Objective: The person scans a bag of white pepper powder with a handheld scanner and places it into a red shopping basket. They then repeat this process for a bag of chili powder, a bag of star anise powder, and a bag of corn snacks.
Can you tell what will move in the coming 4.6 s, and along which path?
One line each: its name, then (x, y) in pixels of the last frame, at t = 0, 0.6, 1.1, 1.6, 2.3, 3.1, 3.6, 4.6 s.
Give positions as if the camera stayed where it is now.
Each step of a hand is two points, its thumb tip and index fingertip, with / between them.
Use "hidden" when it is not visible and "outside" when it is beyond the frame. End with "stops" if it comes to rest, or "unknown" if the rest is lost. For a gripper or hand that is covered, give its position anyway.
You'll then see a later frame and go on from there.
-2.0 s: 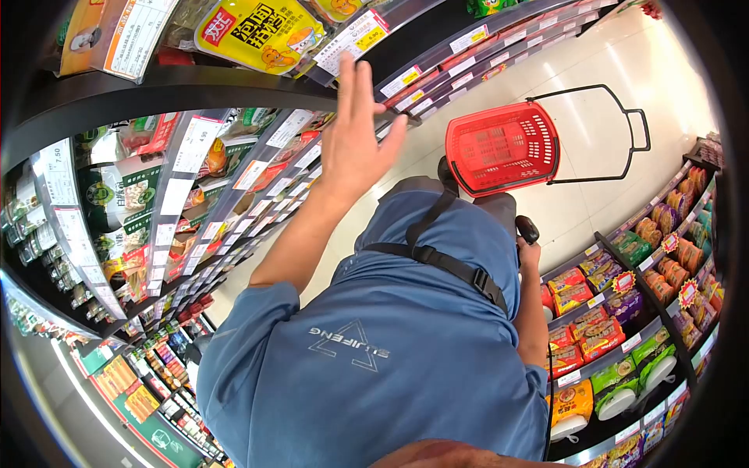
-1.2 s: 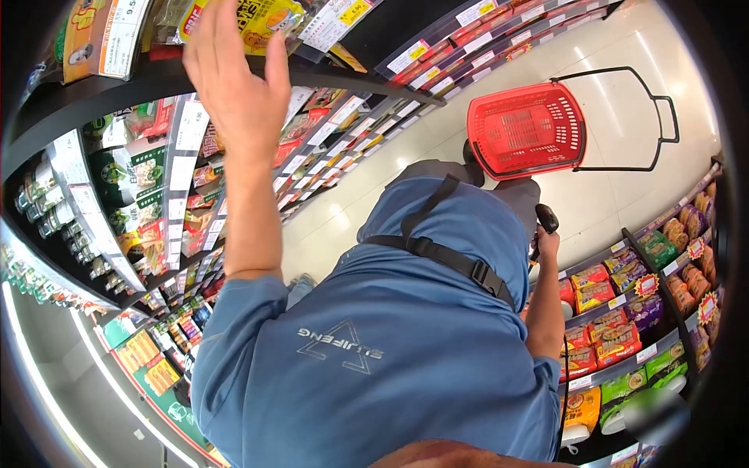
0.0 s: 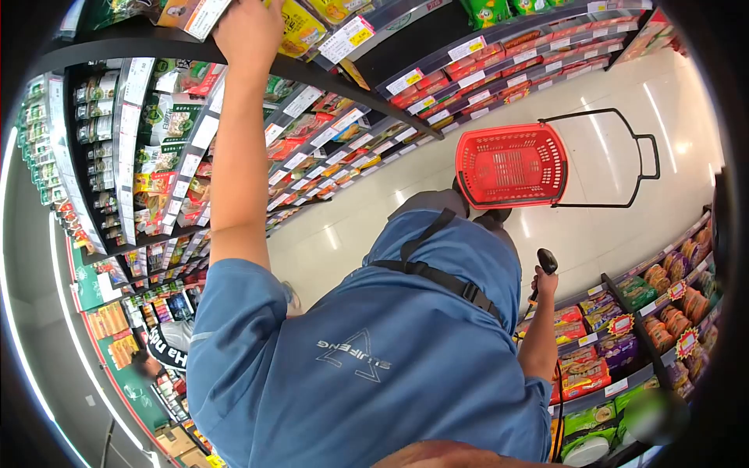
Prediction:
black handheld barcode scanner: (547, 261) (457, 110) (341, 7) outside (449, 70) (550, 162) (522, 174) (512, 202)
yellow sausage pack: (293, 26) (301, 25) (308, 28) (287, 65) (350, 146) (446, 150) (439, 162) (464, 158)
left hand: outside outside (286, 15)/(267, 22) (246, 75)/(238, 73) (276, 143)/(271, 148) (409, 63)/(413, 73) (378, 109)/(404, 103) (463, 167)/(463, 151)
right hand: (537, 266)/(539, 271) (473, 136)/(464, 96) (356, 10)/outside (367, 9)/outside (437, 103)/(430, 65) (527, 198)/(526, 149) (500, 211)/(507, 160) (502, 226)/(508, 207)

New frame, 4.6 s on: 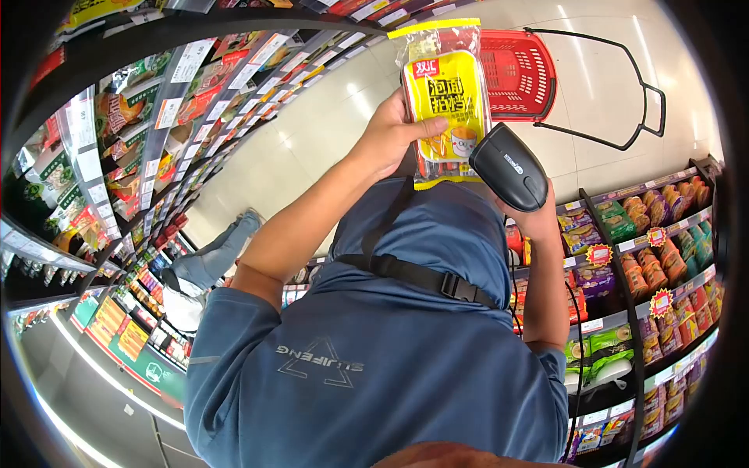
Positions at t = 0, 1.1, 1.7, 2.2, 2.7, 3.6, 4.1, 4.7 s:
black handheld barcode scanner: (509, 167) (488, 146) (503, 159) (502, 158) (501, 155) (516, 151) (500, 131) (493, 132)
yellow sausage pack: (445, 105) outside outside outside outside stops
left hand: (444, 123)/(442, 92) outside outside outside (412, 75)/(410, 51) (140, 3)/outside unknown
right hand: (495, 199)/(502, 172) (485, 172)/(489, 139) (503, 182)/(506, 153) (505, 181)/(507, 155) (502, 180)/(504, 157) (513, 182)/(514, 158) (498, 165)/(501, 140) (491, 167)/(496, 134)

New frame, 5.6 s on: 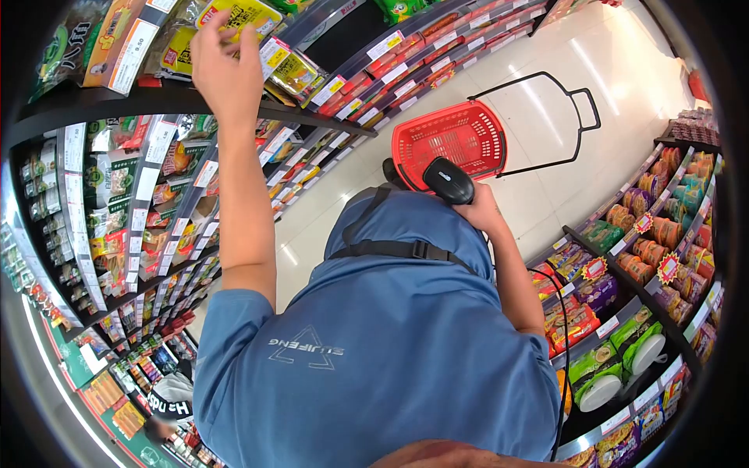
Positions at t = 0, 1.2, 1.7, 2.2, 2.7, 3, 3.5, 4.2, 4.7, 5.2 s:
black handheld barcode scanner: (448, 181) (460, 185) (441, 166) (439, 162) (441, 161) (441, 163) (442, 163) (444, 165) (446, 166) (498, 160)
green corn sausage bag: hidden hidden (300, 12) outside outside outside (308, 6) (322, 63) (324, 70) (405, 67)
left hand: (251, 26)/(227, 14) outside outside outside outside outside outside (327, 1)/outside (332, 8)/(367, 4) (350, 11)/(369, 6)
right hand: (453, 206)/(451, 183) (465, 209)/(464, 186) (448, 187)/(445, 165) (445, 180)/(443, 160) (448, 181)/(447, 161) (447, 183)/(445, 163) (448, 183)/(445, 160) (451, 185)/(448, 163) (452, 186)/(450, 163) (464, 175)/(464, 117)

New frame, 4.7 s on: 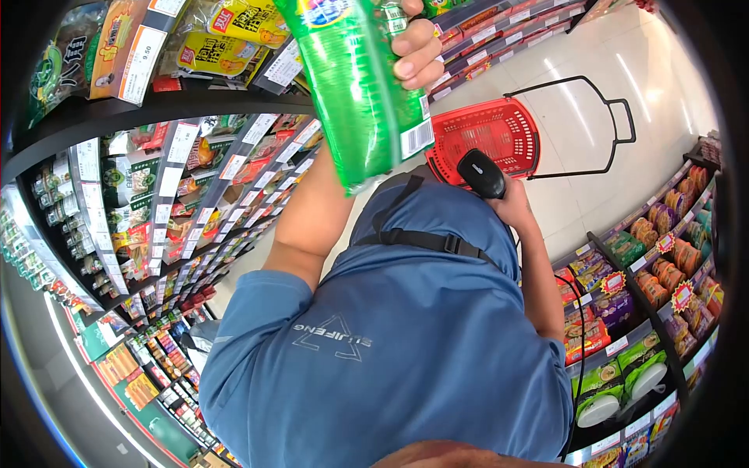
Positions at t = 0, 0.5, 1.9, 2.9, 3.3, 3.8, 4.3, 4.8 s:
black handheld barcode scanner: (481, 174) (539, 193) (553, 179) (559, 196) (551, 180) (533, 168) (508, 174) (492, 171)
green corn sausage bag: (360, 80) (450, 78) (468, 96) (458, 90) (455, 84) (439, 78) (425, 76) (410, 81)
left hand: (371, 13)/(414, 12) (391, 16)/(413, 9) (443, 59)/(429, 22) (434, 68)/(431, 40) (444, 78)/(423, 31) (433, 77)/(411, 33) (428, 86)/(411, 48) (414, 89)/(401, 56)
right hand: (485, 196)/(485, 171) (503, 205)/(509, 140) (528, 217)/(515, 156) (532, 235)/(510, 160) (529, 224)/(512, 158) (505, 193)/(499, 149) (490, 206)/(493, 150) (480, 205)/(479, 145)

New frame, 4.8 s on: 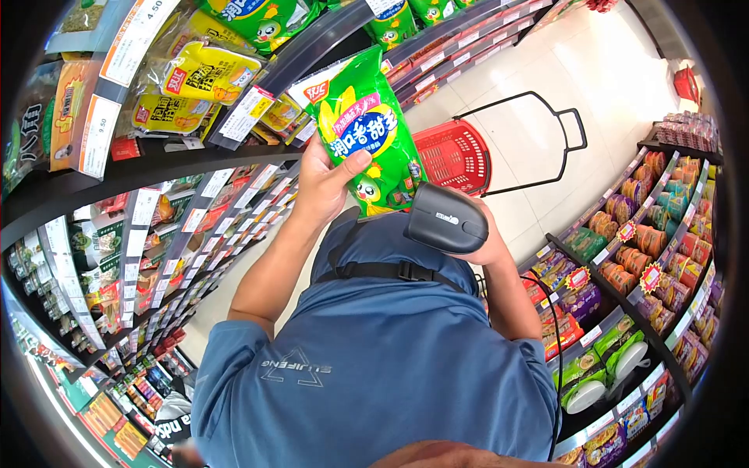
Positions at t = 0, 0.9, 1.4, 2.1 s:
black handheld barcode scanner: (447, 219) (502, 231) (473, 267) (479, 258)
green corn sausage bag: (363, 132) (400, 147) (369, 218) (412, 188)
left hand: (369, 152)/(355, 114) (350, 112)/(385, 103) (381, 191)/(402, 197) (388, 157)/(412, 160)
right hand: (438, 252)/(433, 194) (470, 268)/(474, 216) (466, 298)/(466, 264) (471, 284)/(473, 267)

